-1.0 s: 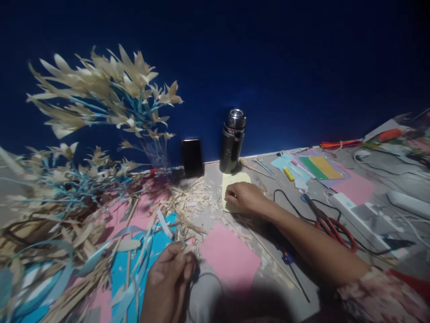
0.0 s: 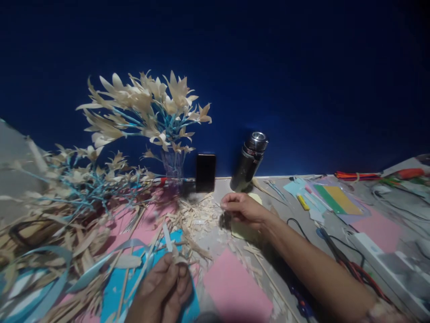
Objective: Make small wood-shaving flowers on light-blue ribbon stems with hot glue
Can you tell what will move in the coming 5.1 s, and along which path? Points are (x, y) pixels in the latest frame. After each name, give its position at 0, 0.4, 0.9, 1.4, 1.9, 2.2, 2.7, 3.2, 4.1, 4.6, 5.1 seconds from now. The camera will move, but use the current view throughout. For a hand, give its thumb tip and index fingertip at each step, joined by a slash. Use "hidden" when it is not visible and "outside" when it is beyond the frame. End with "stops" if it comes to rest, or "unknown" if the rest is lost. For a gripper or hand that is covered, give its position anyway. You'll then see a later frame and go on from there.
blue hot glue gun: (296, 292) (296, 292) (296, 292) (296, 292) (296, 292) (296, 292) (296, 292) (296, 292) (296, 292) (300, 282) (317, 319)
small wood-shaving flower piece: (220, 280) (230, 280) (252, 314) (247, 311) (244, 304) (241, 301) outside (226, 294) (238, 292) (244, 278) (255, 283)
short thin wire: (218, 205) (238, 260) hidden hidden hidden hidden hidden (241, 270) (235, 269) stops
right hand: (218, 207)/(223, 209) (242, 274)/(243, 264) (256, 310)/(249, 297) (256, 307)/(259, 312) (243, 289)/(240, 288) (233, 310)/(232, 301) (246, 299)/(246, 302) (257, 271)/(260, 278) (315, 288)/(299, 270) (320, 289)/(302, 271) outside/(299, 305)

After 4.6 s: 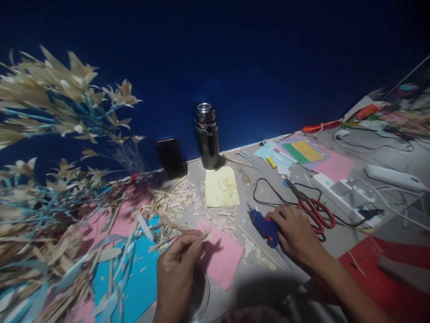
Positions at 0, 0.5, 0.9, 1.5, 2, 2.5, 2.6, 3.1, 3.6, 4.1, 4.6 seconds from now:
blue hot glue gun: (265, 227) (262, 246) (256, 251) (256, 249) (254, 247) (258, 248) (256, 251) (254, 248) (261, 237) (258, 246) (267, 225)
small wood-shaving flower piece: (206, 237) (214, 238) (217, 242) (218, 244) (216, 245) (213, 244) (213, 245) (212, 244) (212, 245) stops
left hand: (201, 239)/(199, 243) (206, 242)/(209, 248) (208, 244)/(212, 249) (208, 247)/(212, 253) (208, 247)/(211, 253) (208, 245)/(209, 252) (208, 246)/(208, 252) (206, 247)/(203, 250) (207, 246)/(203, 250) (208, 247)/(204, 251) (210, 251)/(204, 252)
right hand: (282, 228)/(268, 219) (264, 252)/(251, 242) (259, 262)/(250, 250) (255, 265)/(250, 252) (256, 259)/(254, 254) (257, 263)/(256, 255) (255, 263)/(256, 257) (255, 264)/(256, 257) (264, 257)/(259, 249) (261, 264)/(258, 255) (276, 228)/(269, 225)

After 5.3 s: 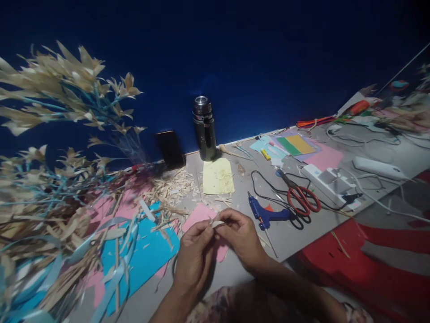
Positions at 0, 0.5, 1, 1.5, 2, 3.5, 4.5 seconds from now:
small wood-shaving flower piece: (216, 223) (215, 246) (219, 251) (216, 255) (220, 255) (187, 236) (200, 236)
short thin wire: hidden hidden (217, 234) (212, 242) (214, 247) (190, 231) hidden
left hand: (215, 228)/(212, 228) (213, 241)/(215, 246) (204, 254)/(212, 256) (202, 252)/(204, 242) (207, 253)/(214, 245) (193, 239)/(189, 243) (198, 239)/(196, 239)
right hand: (213, 227)/(216, 224) (224, 227)/(224, 220) (225, 234)/(222, 240) (217, 238)/(219, 241) (218, 243)/(226, 247) (201, 237)/(193, 239) (198, 227)/(203, 238)

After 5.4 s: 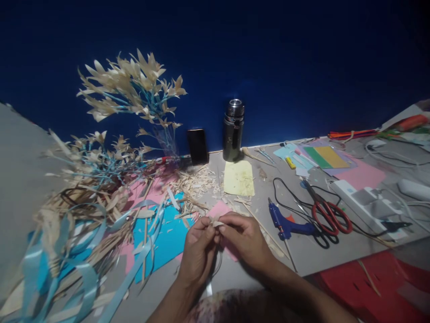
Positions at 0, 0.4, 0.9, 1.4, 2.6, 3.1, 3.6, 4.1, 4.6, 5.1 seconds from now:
small wood-shaving flower piece: (216, 223) (217, 224) (215, 220) (218, 223) (220, 228) (222, 232) (222, 231) (216, 230) (218, 235) (206, 242)
short thin wire: hidden hidden (212, 215) hidden hidden hidden (217, 224) hidden hidden hidden
left hand: (217, 225)/(213, 225) (218, 225)/(215, 224) (215, 224)/(211, 225) (216, 226)/(212, 228) (220, 232)/(216, 234) (222, 235)/(218, 236) (222, 232)/(219, 235) (217, 230)/(212, 229) (219, 238)/(213, 237) (196, 241)/(200, 249)
right hand: (219, 226)/(214, 232) (219, 227)/(213, 229) (223, 221)/(217, 222) (225, 217)/(219, 227) (221, 225)/(222, 233) (224, 221)/(225, 232) (229, 220)/(227, 230) (216, 231)/(217, 234) (214, 238)/(217, 240) (210, 237)/(219, 245)

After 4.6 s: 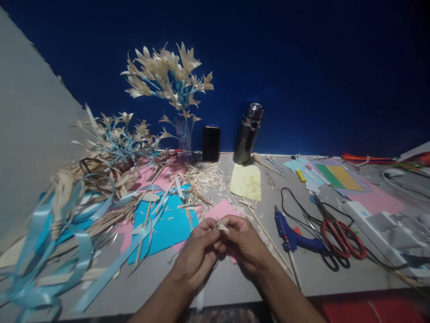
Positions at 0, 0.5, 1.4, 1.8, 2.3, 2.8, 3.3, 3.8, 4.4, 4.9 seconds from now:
small wood-shaving flower piece: (222, 227) (209, 232) (211, 230) (211, 230) (217, 230) (212, 229) (209, 227) (212, 229) stops
left hand: (223, 230)/(216, 230) (200, 227)/(202, 239) (208, 223)/(204, 234) (208, 228)/(208, 241) (212, 233)/(218, 240) (207, 225)/(207, 237) (206, 225)/(203, 238) (203, 229)/(211, 226) (211, 231)/(210, 237) (212, 228)/(210, 236)

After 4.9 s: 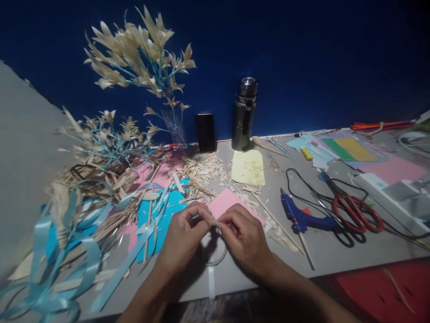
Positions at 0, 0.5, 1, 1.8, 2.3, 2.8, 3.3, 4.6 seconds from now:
small wood-shaving flower piece: (215, 223) (217, 221) (214, 223) (221, 211) (223, 208) (220, 214) (217, 214) (224, 219)
left hand: (212, 220)/(210, 229) (211, 217)/(215, 226) (195, 210)/(201, 213) (216, 223)/(215, 230) (222, 228)/(220, 231) (227, 224)/(222, 221) (218, 218)/(214, 221) (219, 216)/(217, 223)
right hand: (221, 221)/(221, 231) (223, 219)/(222, 229) (223, 219)/(223, 227) (227, 217)/(225, 222) (227, 217)/(226, 219) (225, 222)/(226, 216) (222, 227)/(221, 222) (225, 208)/(231, 221)

